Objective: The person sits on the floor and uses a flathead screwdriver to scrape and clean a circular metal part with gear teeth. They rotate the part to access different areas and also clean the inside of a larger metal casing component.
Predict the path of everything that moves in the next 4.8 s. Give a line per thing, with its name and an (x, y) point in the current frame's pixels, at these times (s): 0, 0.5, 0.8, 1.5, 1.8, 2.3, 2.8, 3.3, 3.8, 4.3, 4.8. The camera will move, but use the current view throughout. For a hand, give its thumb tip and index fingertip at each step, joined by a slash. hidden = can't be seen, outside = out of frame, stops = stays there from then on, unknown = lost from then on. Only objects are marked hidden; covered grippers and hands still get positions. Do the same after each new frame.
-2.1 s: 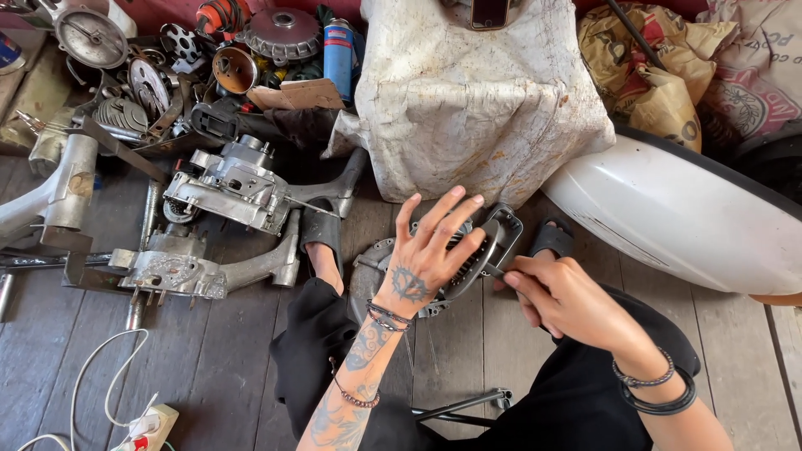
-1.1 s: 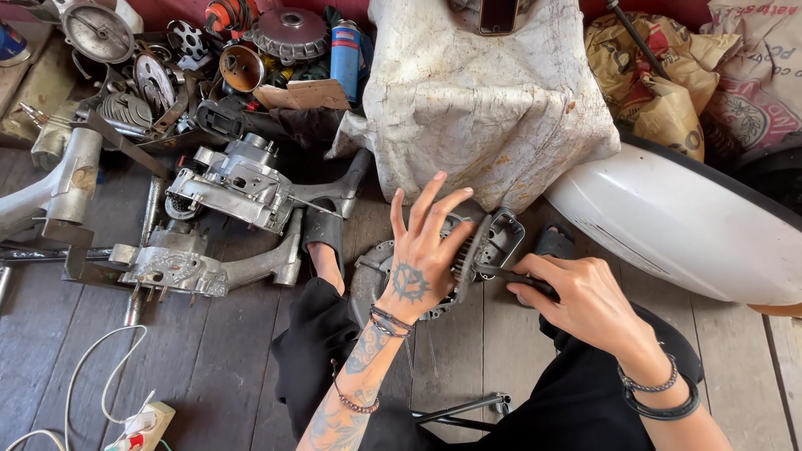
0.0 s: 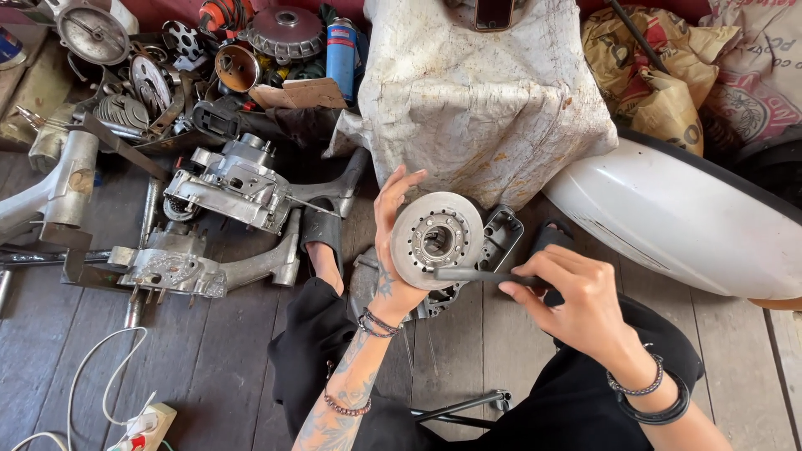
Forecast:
round metal gear disc: (436, 241) (435, 240) (443, 242) (467, 263) (463, 261) (456, 255) (452, 254) (461, 261) (468, 263) (464, 259) (457, 252)
dark flat scraping tool: (495, 277) (492, 278) (471, 291) (498, 256) (492, 256) (506, 239) (509, 240) (524, 231) (517, 235) (486, 264) (475, 285)
left hand: (465, 231)/(442, 227) (464, 227)/(444, 220) (437, 231)/(443, 226) (492, 258)/(478, 233) (494, 257)/(478, 228) (481, 244)/(465, 222) (477, 242)/(462, 224) (482, 247)/(472, 227) (489, 255)/(475, 230) (490, 261)/(475, 231) (490, 273)/(462, 225)
right hand: (508, 277)/(519, 280) (505, 278)/(511, 275) (479, 296)/(500, 291) (507, 260)/(515, 256) (501, 263)/(510, 261) (516, 247)/(528, 244) (522, 246)/(534, 244) (531, 238)/(545, 234) (525, 240)/(535, 239) (493, 266)/(502, 261) (484, 284)/(490, 278)

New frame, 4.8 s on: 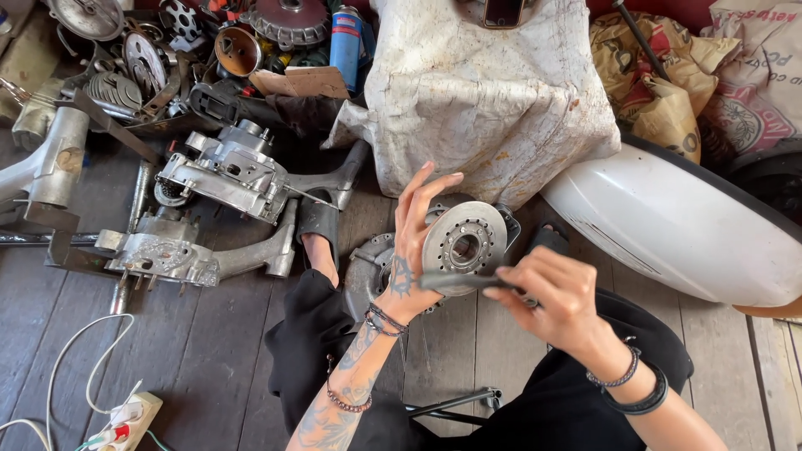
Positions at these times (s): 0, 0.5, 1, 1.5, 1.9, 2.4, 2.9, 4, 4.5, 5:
round metal gear disc: (465, 248) (441, 234) (439, 232) (439, 230) (438, 232) (441, 235) (432, 234) (473, 257) (468, 251) (453, 243)
dark flat scraping tool: (481, 282) (473, 287) (478, 278) (479, 270) (474, 284) (492, 274) (512, 245) (506, 249) (495, 259) (490, 265)
left hand: (498, 271)/(470, 221) (468, 259)/(440, 211) (467, 226)/(439, 211) (462, 213)/(441, 208) (462, 218)/(439, 209) (453, 210)/(441, 213) (421, 202)/(431, 196) (501, 251)/(488, 236) (491, 254)/(471, 235) (456, 224)/(457, 225)
right hand: (491, 281)/(497, 276) (486, 288)/(494, 282) (492, 281)/(498, 275) (494, 273)/(502, 268) (483, 288)/(492, 281) (501, 275)/(509, 271) (523, 252)/(533, 247) (513, 257)/(522, 256) (500, 269)/(517, 275) (497, 278)/(517, 284)

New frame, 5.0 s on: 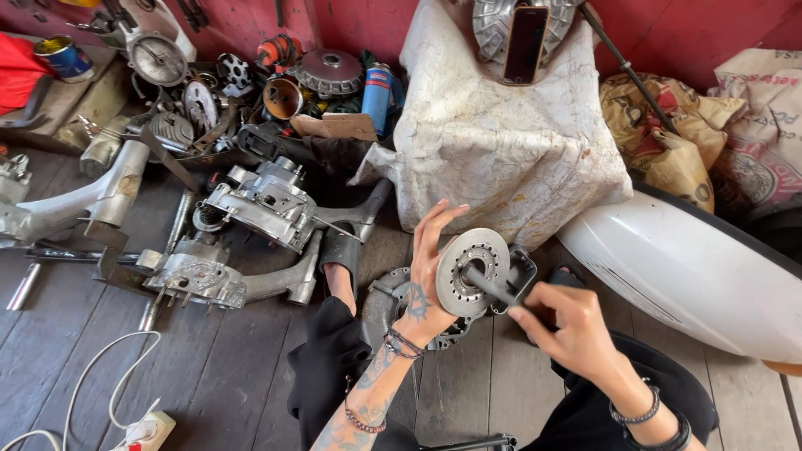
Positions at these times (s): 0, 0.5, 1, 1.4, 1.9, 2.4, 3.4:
round metal gear disc: (472, 272) (466, 266) (457, 260) (458, 262) stops
dark flat scraping tool: (506, 297) (517, 283) (507, 294) (515, 282) (511, 292) (499, 306) (499, 308)
left hand: (476, 254)/(476, 256) (484, 260)/(472, 245) (454, 238)/(456, 226) (471, 250)/(453, 244) (462, 249)/(459, 234) (436, 243)/(457, 227) (455, 245)/(461, 228)
right hand: (513, 309)/(532, 316) (525, 296)/(543, 305) (514, 306)/(529, 316) (526, 298)/(542, 310) (519, 303)/(534, 314) (508, 319)/(527, 326) (508, 319)/(534, 327)

